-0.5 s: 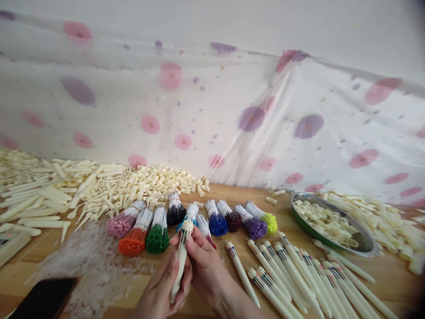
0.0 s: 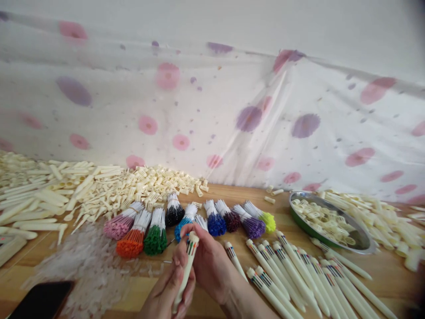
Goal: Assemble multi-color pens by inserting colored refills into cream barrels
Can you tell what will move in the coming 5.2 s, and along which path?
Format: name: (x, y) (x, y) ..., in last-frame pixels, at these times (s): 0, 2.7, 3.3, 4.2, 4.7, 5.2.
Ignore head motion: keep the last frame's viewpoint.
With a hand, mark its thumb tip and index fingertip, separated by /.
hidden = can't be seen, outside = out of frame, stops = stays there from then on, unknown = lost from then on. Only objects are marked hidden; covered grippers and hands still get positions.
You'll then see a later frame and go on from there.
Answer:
assembled cream multi-color pen: (186, 269) (179, 271) (174, 272) (252, 234) (242, 236) (263, 250)
left hand: (182, 264)/(191, 281) (178, 278)/(171, 305) (179, 261)/(179, 283) (166, 250)/(170, 237) (65, 212)/(64, 206) unknown
right hand: (197, 219)/(181, 235) (195, 227)/(171, 239) (194, 226)/(177, 229) (236, 229)/(240, 215) (232, 233)/(233, 223) (189, 260)/(180, 252)

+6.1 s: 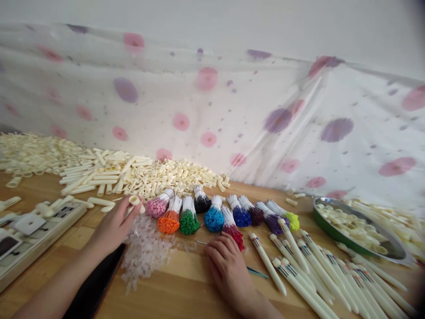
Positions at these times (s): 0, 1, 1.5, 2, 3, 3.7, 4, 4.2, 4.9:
cream pen barrel: (131, 204) (162, 285) (170, 284) (178, 284) (185, 287) (192, 312) (193, 294) stops
cream pen barrel: (141, 208) (132, 207) stops
slotted cream pen top: hidden hidden hidden (205, 261) (204, 279) (215, 284) (211, 277) (213, 273) (210, 277)
left hand: (142, 206)/(143, 205) (181, 257)/(177, 269) unknown
right hand: (211, 256)/(200, 253) (203, 210)/(203, 212) (185, 177)/(187, 174) (213, 258)/(207, 262) (207, 258)/(215, 285) (222, 268)/(221, 284) (212, 251)/(226, 276) (216, 252)/(225, 272) (211, 254)/(224, 275)

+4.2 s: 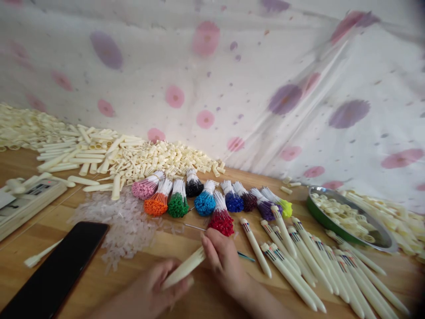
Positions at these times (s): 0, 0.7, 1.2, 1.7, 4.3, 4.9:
cream pen barrel: (175, 276) (176, 273) (177, 261) (179, 269) (143, 244) (143, 240)
slotted cream pen top: (197, 256) (194, 260) (194, 254) (190, 261) (152, 228) (152, 225)
left hand: (187, 271)/(185, 290) (188, 274)/(182, 289) (185, 263)/(179, 274) (188, 272)/(185, 277) (140, 245)/(156, 234) (148, 232)/(155, 237)
right hand: (202, 236)/(210, 255) (196, 238)/(209, 258) (200, 231)/(208, 255) (195, 239)/(200, 262) (144, 190)/(146, 184) (153, 185)/(156, 180)

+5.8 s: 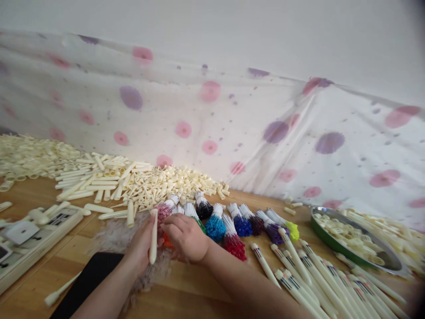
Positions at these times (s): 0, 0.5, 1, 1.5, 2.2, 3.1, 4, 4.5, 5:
cream pen barrel: (153, 245) (184, 251) (189, 256) (192, 258) (186, 266) (186, 271) (187, 273) (186, 274) (189, 280)
slotted cream pen top: (154, 218) (197, 250) (195, 259) (197, 261) (199, 257) (199, 263) (199, 265) (200, 265) (202, 272)
pink-tipped pen refill: hidden (230, 230) (223, 256) (216, 258) (208, 253) (204, 258) (201, 265) (202, 264) (202, 273)
left hand: (159, 214)/(162, 217) (190, 253)/(190, 247) (193, 257)/(195, 252) (195, 260)/(197, 255) (194, 262)/(193, 261) (196, 265)/(193, 269) (197, 267)/(192, 272) (195, 266)/(193, 269) (191, 272)/(196, 277)
right hand: (165, 229)/(165, 232) (251, 221)/(250, 224) (244, 271)/(249, 267) (226, 269)/(224, 268) (209, 251)/(213, 257) (206, 255)/(209, 266) (206, 254)/(210, 274) (207, 269)/(204, 276) (208, 282)/(205, 291)

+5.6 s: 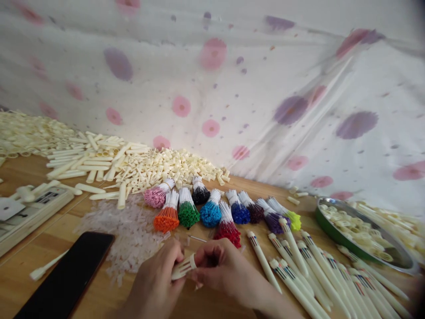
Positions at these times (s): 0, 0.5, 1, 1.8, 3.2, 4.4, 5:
cream pen barrel: (175, 273) (179, 279) (177, 278) (179, 259) (178, 257) (189, 272) (188, 274)
slotted cream pen top: (189, 264) (194, 272) (193, 272) (195, 253) (197, 250) (201, 278) (203, 282)
pink-tipped pen refill: (187, 266) (190, 275) (189, 274) (193, 254) hidden hidden hidden
teal tweezers: (256, 276) (256, 276) (256, 276) (256, 276) (256, 276) (227, 282) (225, 281)
left hand: (176, 265)/(179, 270) (176, 269)/(183, 275) (177, 267)/(185, 275) (179, 259)/(193, 257) (185, 260)/(188, 254) (193, 284)/(197, 271) (192, 284)/(197, 276)
right hand: (185, 279)/(193, 281) (202, 275)/(191, 294) (199, 268)/(196, 291) (197, 255)/(196, 270) (224, 252)/(222, 251) (234, 282)/(234, 295) (234, 284)/(230, 295)

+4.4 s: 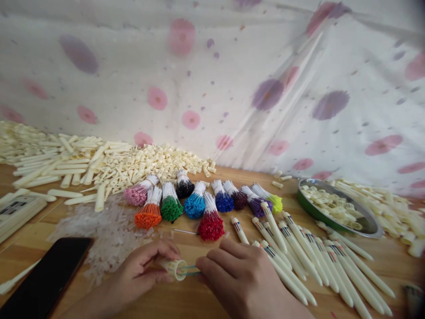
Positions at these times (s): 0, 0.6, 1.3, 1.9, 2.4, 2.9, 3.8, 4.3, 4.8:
cream pen barrel: (166, 265) (166, 267) (161, 259) (165, 265) (165, 267) (166, 272) (165, 271) (111, 249) outside
slotted cream pen top: (179, 269) (181, 272) (179, 257) (181, 266) (180, 266) (179, 276) (183, 267) (127, 212) (13, 221)
teal tweezers: (197, 270) (194, 270) (199, 255) (190, 268) (192, 270) (194, 279) (192, 272) (193, 269) (196, 283)
left hand: (171, 275)/(174, 263) (170, 276)/(174, 268) (168, 264)/(169, 256) (171, 272)/(172, 264) (171, 275)/(173, 267) (170, 282)/(171, 273) (174, 283)/(172, 270) (130, 221)/(129, 211) (30, 228)/(17, 215)
right hand: (203, 269)/(206, 281) (203, 271)/(202, 282) (210, 259)/(205, 253) (201, 272)/(195, 270) (203, 273)/(199, 269) (204, 278)/(200, 278) (212, 274)/(202, 267) (198, 268)/(200, 266) outside/(35, 299)

